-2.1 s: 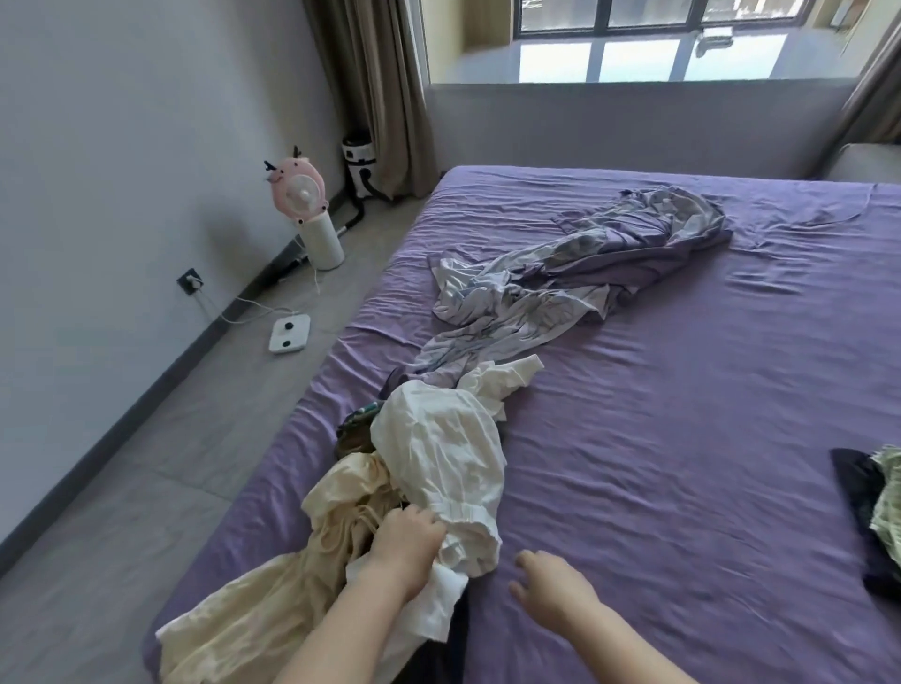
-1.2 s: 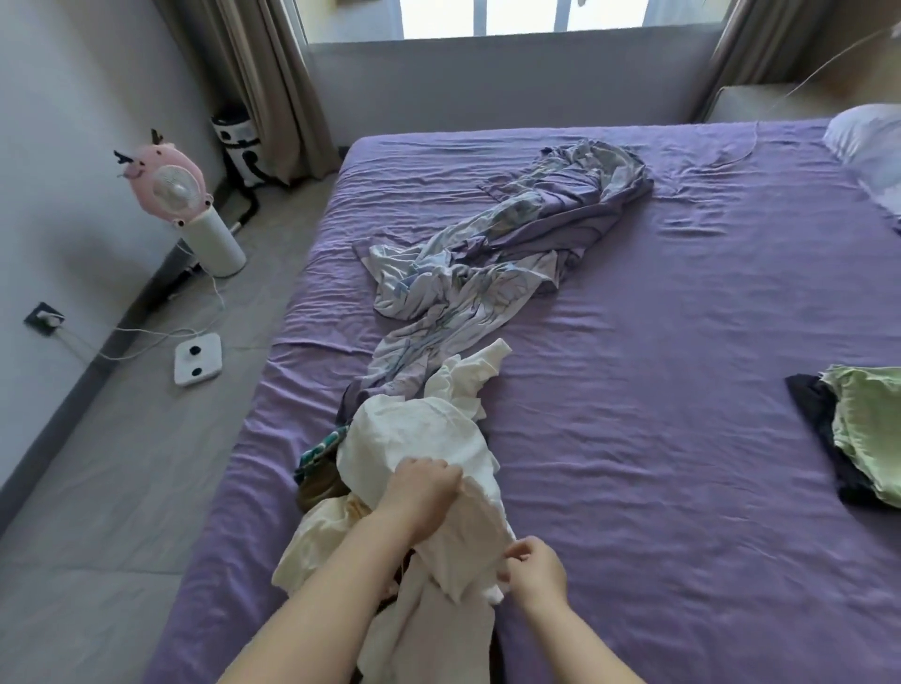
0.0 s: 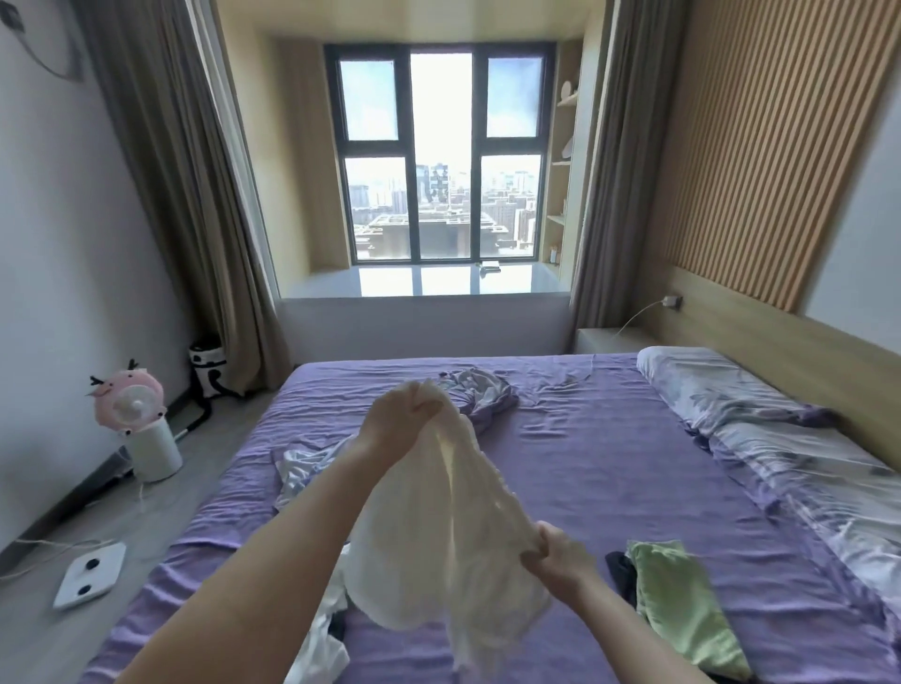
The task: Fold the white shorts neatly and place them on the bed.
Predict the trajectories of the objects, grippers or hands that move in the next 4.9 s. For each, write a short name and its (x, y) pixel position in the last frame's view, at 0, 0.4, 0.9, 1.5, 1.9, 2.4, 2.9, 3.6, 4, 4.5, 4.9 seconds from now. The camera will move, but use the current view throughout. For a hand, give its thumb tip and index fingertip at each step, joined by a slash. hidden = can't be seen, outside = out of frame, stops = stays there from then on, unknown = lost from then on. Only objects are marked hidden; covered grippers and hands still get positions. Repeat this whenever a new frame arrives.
white drawstring shorts: (443, 522) (521, 521) (537, 540) (490, 538) (502, 557) (505, 567) (476, 551) (478, 582) (520, 582) (470, 581) (479, 587)
left hand: (436, 399)/(422, 403) (449, 406)/(434, 419) (419, 431)/(420, 435) (390, 411)/(389, 415) (384, 417)/(389, 428) (494, 407)/(488, 422) (483, 420)/(489, 411) (438, 449)/(477, 382) (495, 483)/(482, 449) (511, 463)/(495, 452) (483, 485)/(460, 466)
right hand: (528, 557)/(530, 551) (588, 471)/(607, 467) (603, 412)/(649, 427) (601, 423)/(645, 423) (595, 427)/(613, 432) (522, 422)/(528, 419) (539, 402)/(510, 394) (505, 465)/(509, 447) (509, 459)/(516, 426) (532, 522)/(526, 484) (505, 493)/(511, 450)

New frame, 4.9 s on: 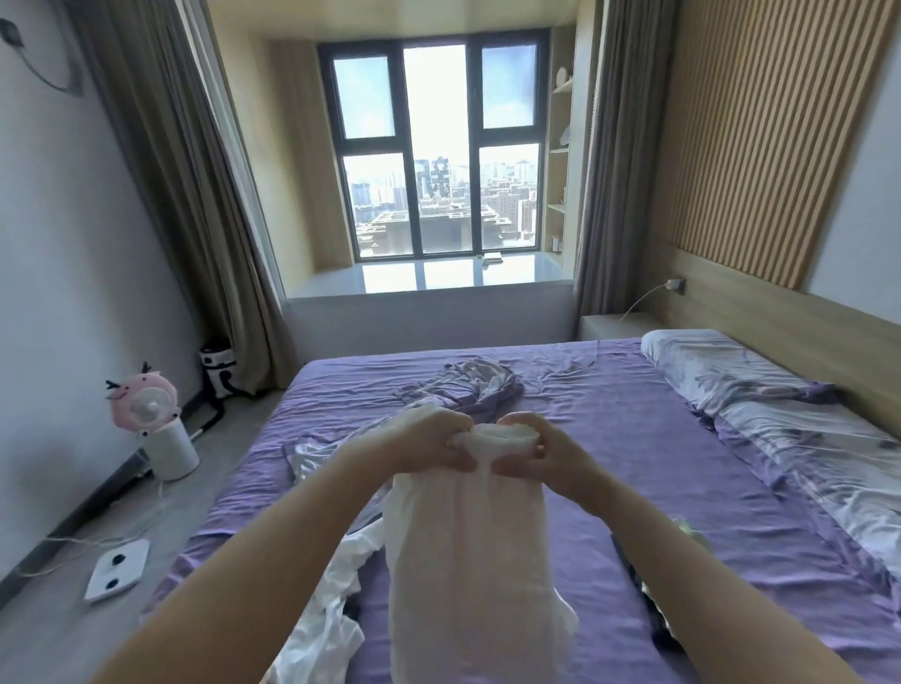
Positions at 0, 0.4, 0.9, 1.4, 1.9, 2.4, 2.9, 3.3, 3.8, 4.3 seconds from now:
white drawstring shorts: (472, 557) (483, 557) (505, 502) (514, 672) outside outside outside stops
left hand: (475, 463)/(452, 446) (441, 462)/(453, 446) (449, 454)/(463, 441) outside outside outside outside outside outside outside
right hand: (496, 470)/(500, 429) (504, 467)/(499, 448) (530, 433)/(530, 422) outside outside outside outside outside outside outside

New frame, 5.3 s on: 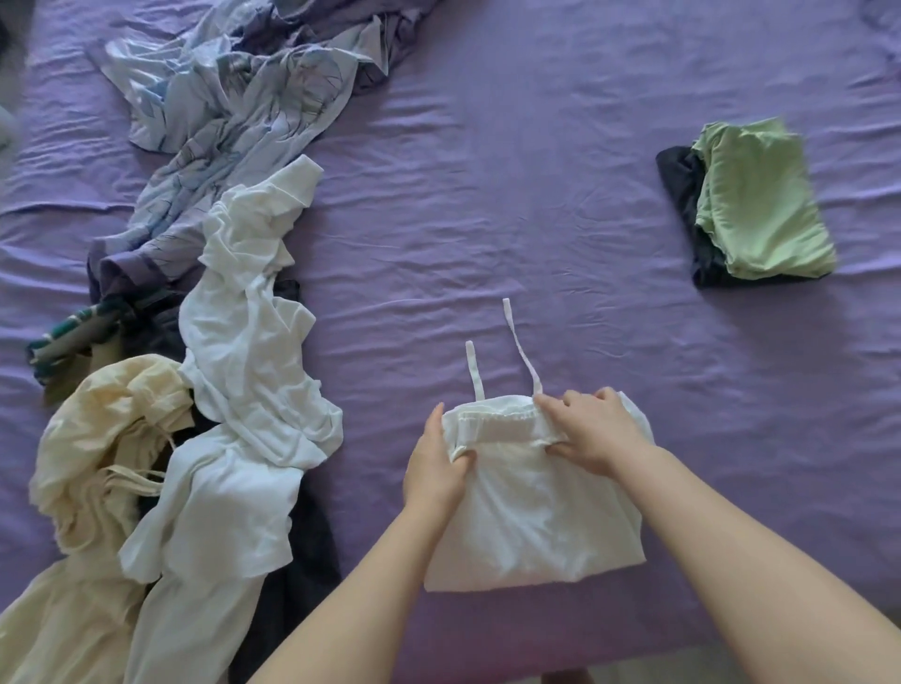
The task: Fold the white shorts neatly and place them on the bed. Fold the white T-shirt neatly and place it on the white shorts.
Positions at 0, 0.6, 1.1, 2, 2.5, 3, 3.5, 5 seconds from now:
white drawstring shorts: (532, 494) (615, 312) (763, 209) (755, 202) stops
left hand: (467, 447)/(437, 398) (587, 234)/(591, 180) (766, 109)/(792, 55) (775, 166)/(791, 143) (757, 183)/(772, 159) (655, 238)/(637, 226) (474, 355)/(449, 361) (231, 330)/(233, 333)
right hand: (539, 435)/(535, 390) (667, 296)/(694, 237) (818, 191)/(856, 151) (778, 189)/(781, 166) (745, 218)/(776, 178) (691, 246)/(701, 227) (499, 344)/(502, 317) (281, 344)/(275, 296)

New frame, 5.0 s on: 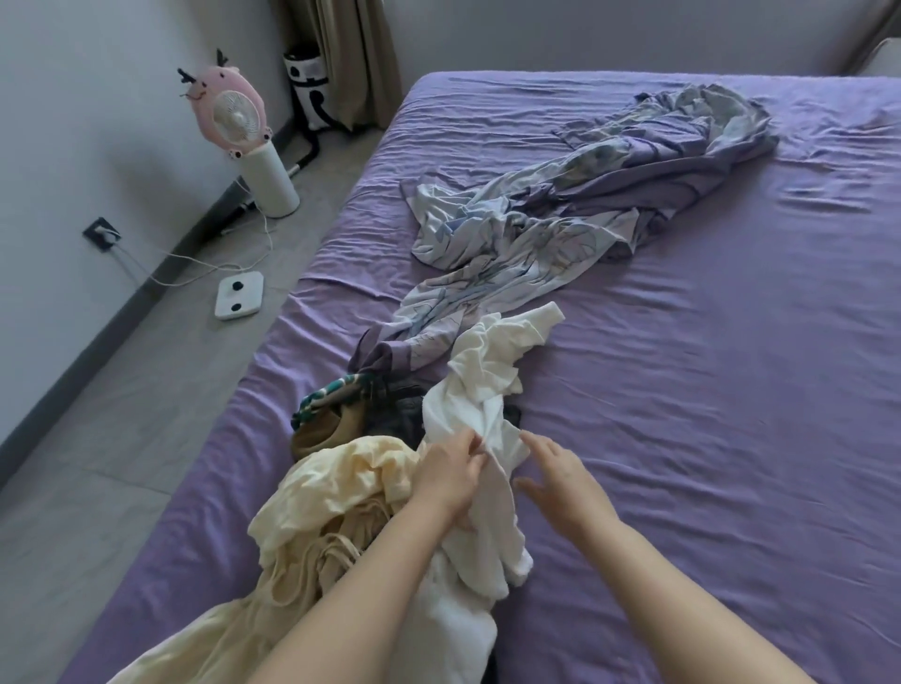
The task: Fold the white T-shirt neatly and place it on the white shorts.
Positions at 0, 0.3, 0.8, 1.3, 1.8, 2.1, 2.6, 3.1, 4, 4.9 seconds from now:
white T-shirt: (481, 444) (517, 443) (880, 444) hidden hidden outside outside outside outside (763, 603)
left hand: (481, 446)/(479, 449) (545, 343)/(545, 349) unknown
right hand: (513, 474)/(517, 425) (565, 420)/(564, 340) unknown

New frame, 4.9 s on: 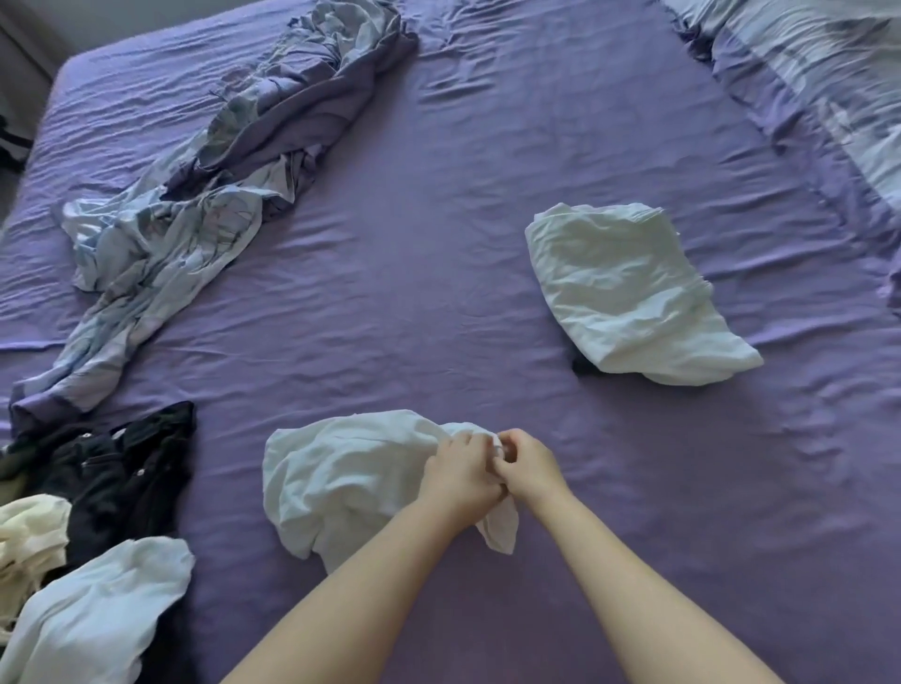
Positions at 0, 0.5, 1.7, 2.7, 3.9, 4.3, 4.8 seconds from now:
white T-shirt: (377, 479) (248, 533) hidden hidden hidden hidden hidden
left hand: (497, 474)/(492, 451) (308, 344)/(347, 323) unknown
right hand: (490, 451)/(491, 441) (373, 417)/(358, 339) unknown

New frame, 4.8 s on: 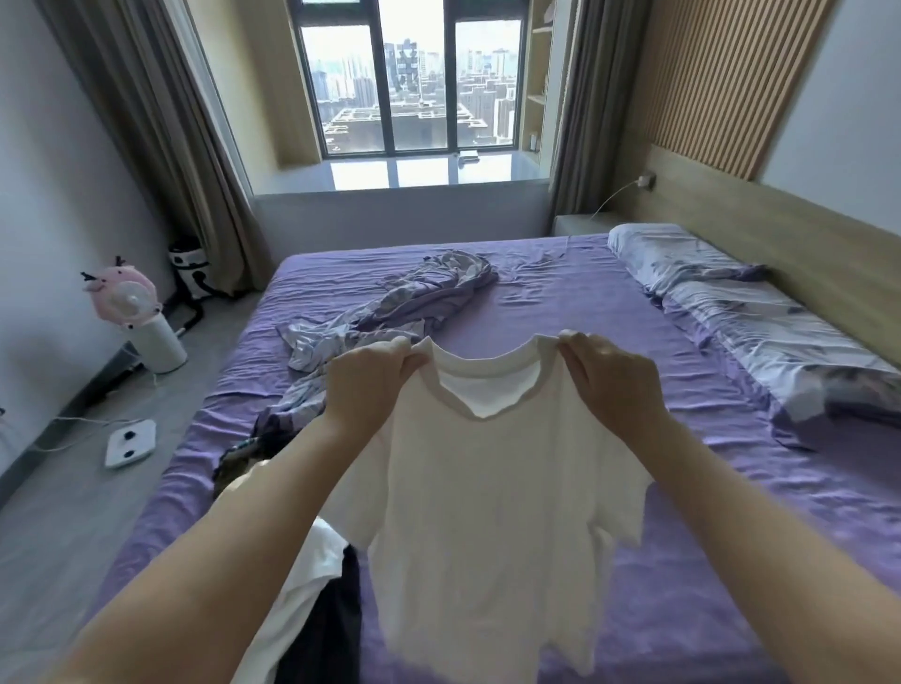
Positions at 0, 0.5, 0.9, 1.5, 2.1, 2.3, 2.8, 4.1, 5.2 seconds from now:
white T-shirt: (489, 515) (493, 455) (485, 453) (477, 458) (481, 458) (481, 458) (489, 454) (489, 455) (459, 448)
left hand: (425, 353)/(393, 369) (446, 394)/(434, 402) (435, 410)/(432, 415) (432, 421)/(429, 419) (486, 456)/(479, 450) (507, 447)/(514, 433) (539, 426)/(539, 427) (549, 435)/(559, 431) (416, 433)/(405, 428)
right hand: (567, 343)/(566, 335) (527, 400)/(531, 396) (505, 404)/(510, 408) (512, 421)/(510, 418) (522, 442)/(521, 431) (539, 444)/(545, 426) (558, 440)/(551, 420) (544, 495)/(543, 469) (410, 416)/(403, 412)

